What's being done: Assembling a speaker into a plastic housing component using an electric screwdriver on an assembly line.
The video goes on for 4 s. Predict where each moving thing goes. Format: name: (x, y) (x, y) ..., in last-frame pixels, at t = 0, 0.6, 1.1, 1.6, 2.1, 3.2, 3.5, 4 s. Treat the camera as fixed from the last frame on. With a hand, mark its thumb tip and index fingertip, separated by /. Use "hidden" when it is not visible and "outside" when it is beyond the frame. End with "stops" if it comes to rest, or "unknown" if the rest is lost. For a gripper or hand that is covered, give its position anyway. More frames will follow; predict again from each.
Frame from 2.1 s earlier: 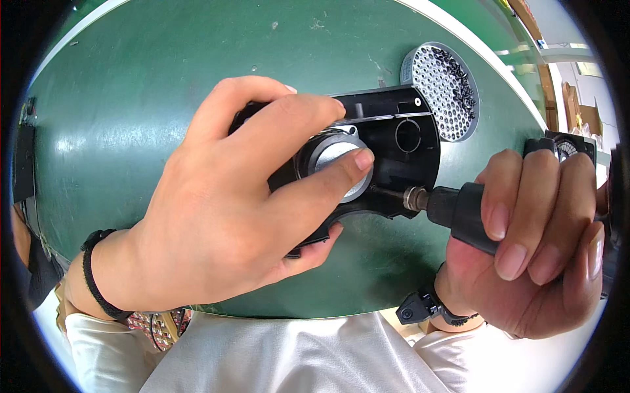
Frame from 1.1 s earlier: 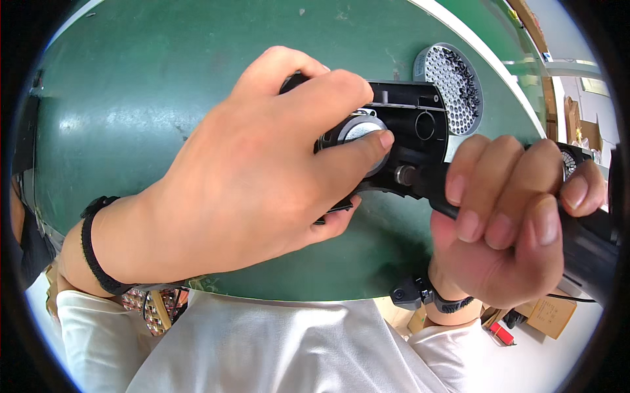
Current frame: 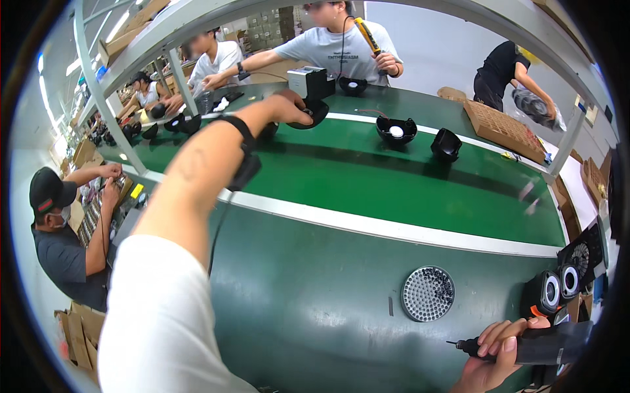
black plastic housing with speaker: (309, 113) (308, 130) (308, 130) (308, 130) (308, 130) hidden hidden hidden
black plastic housing with speaker and red wire: (396, 132) (396, 132) (393, 134) (373, 206) (332, 304) (369, 337) stops
black electric screwdriver: (527, 347) (521, 342) (525, 343) (524, 347) (514, 336) (457, 290) stops
left hand: (309, 124)/(299, 113) (366, 141)/(368, 122) (379, 138)/(374, 136) (330, 189)/(335, 183) (333, 274)/(361, 275) (338, 351)/(344, 291) (340, 351)/(345, 293) (339, 351)/(346, 302)
right hand: (510, 339)/(539, 315) (510, 338)/(539, 315) (514, 339)/(543, 316) (515, 333)/(535, 316) (505, 326)/(526, 293) (354, 339)/(373, 316) stops

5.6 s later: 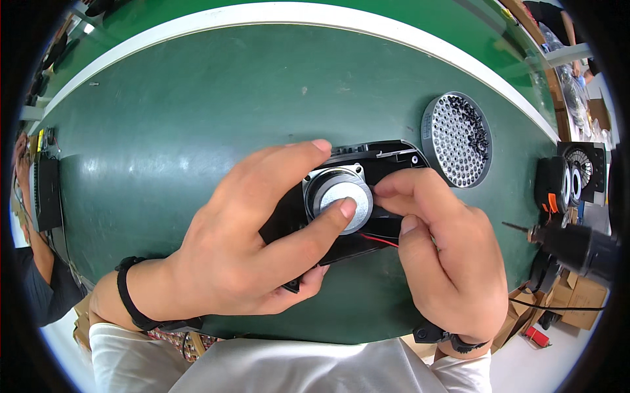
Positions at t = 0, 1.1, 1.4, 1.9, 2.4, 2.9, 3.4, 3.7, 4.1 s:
black plastic housing with speaker and red wire: (345, 203) (344, 202) (345, 198) (333, 210) (331, 209) (332, 211) (353, 203) (356, 200) (361, 199)
black electric screwdriver: (581, 249) (581, 249) (581, 249) (596, 187) (569, 177) (566, 174) (578, 280) (535, 264) (507, 249)
left hand: (305, 253)/(347, 209) (303, 253)/(350, 206) (305, 253)/(354, 203) (303, 260)/(327, 208) (304, 264)/(324, 203) (305, 264)/(326, 204) (314, 253)/(346, 203) (315, 244)/(341, 198) (314, 244)/(339, 197)
right hand: (422, 221)/(396, 193) (423, 228)/(396, 198) (476, 239)/(459, 197) unknown

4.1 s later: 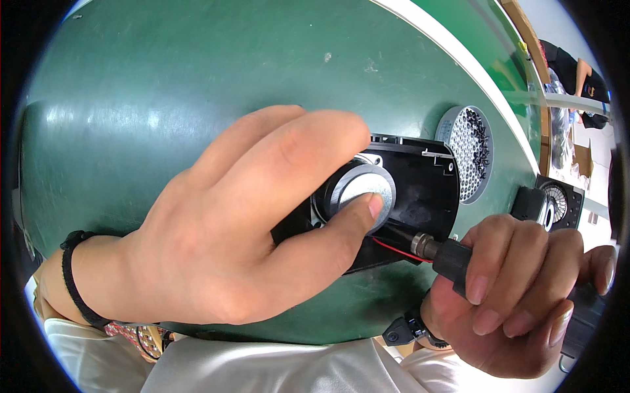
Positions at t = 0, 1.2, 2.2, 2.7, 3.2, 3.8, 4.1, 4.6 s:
black plastic housing with speaker and red wire: (372, 201) (345, 208) (345, 205) (377, 206) (364, 214) (359, 213) (361, 213) (368, 214)
black electric screwdriver: (532, 290) (579, 247) (564, 207) (580, 247) hidden (547, 347) (534, 348) (524, 333)
left hand: (302, 244)/(352, 197) (299, 265)/(350, 213) (292, 263)/(356, 207) (318, 263)/(358, 210) (254, 242)/(350, 219) (283, 277)/(361, 231) (290, 267)/(367, 218) (297, 262)/(373, 213)
right hand: (562, 318)/(599, 260) (597, 239)/(582, 245) (565, 181)/(578, 166) unknown

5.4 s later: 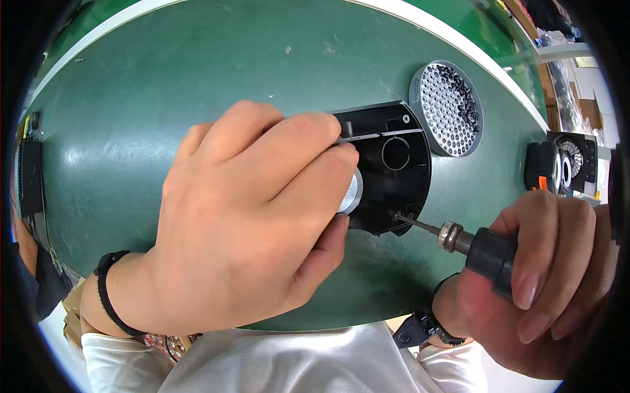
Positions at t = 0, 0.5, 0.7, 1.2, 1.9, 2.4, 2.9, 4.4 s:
black plastic housing with speaker and red wire: (362, 175) (369, 172) (369, 172) (374, 174) (375, 176) (370, 170) hidden (361, 164)
black electric screwdriver: (541, 275) (514, 252) (502, 246) (491, 253) (539, 263) (517, 247) (509, 245) (527, 286)
left hand: (300, 221)/(345, 162) (307, 221)/(361, 162) (307, 223)/(360, 164) (299, 220)/(347, 164) (307, 214)/(356, 163) (303, 212)/(346, 157) unknown
right hand: (579, 316)/(575, 323) (579, 261)/(532, 293) (564, 260)/(511, 291) (518, 257)/(481, 268) (588, 282)/(573, 290) (549, 236)/(603, 154) (533, 239)/(592, 178) (576, 312)/(541, 322)

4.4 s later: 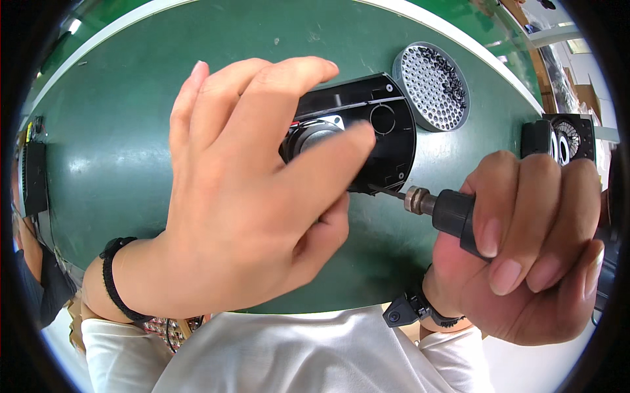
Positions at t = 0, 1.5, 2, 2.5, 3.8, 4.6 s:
black plastic housing with speaker and red wire: (340, 133) (344, 146) (346, 142) (357, 143) (360, 136) (360, 135)
black electric screwdriver: (527, 236) (528, 238) (531, 230) (510, 211) (520, 195) (499, 194)
left hand: (292, 193)/(338, 135) (314, 199)/(341, 185) (288, 213)/(328, 156) (290, 194)/(341, 147) (304, 202)/(341, 147) (299, 200)/(340, 146)
right hand: (590, 257)/(550, 279) (587, 255)/(545, 281) (587, 244)/(550, 270) (565, 230)/(587, 177) (555, 188)/(588, 114) (535, 158)/(559, 86)

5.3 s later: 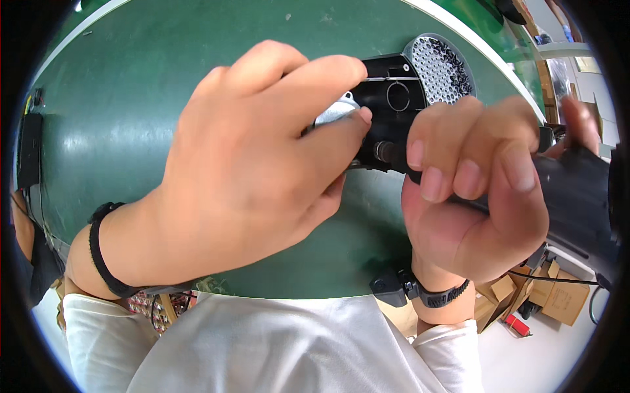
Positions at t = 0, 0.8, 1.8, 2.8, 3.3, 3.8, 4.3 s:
black plastic housing with speaker and red wire: (372, 116) (355, 111) (368, 100) (383, 121) (366, 116) (362, 112) (356, 115)
black electric screwdriver: (507, 187) (513, 162) (540, 193) (533, 197) (521, 178) (530, 194) (541, 232)
left hand: (310, 173)/(353, 124) (300, 165)/(348, 120) (308, 179)/(356, 120) (324, 173)/(364, 123) (317, 169)/(353, 117) (306, 165)/(354, 113) (297, 166)/(348, 119)
right hand: (535, 147)/(563, 71) (591, 159)/outside unknown

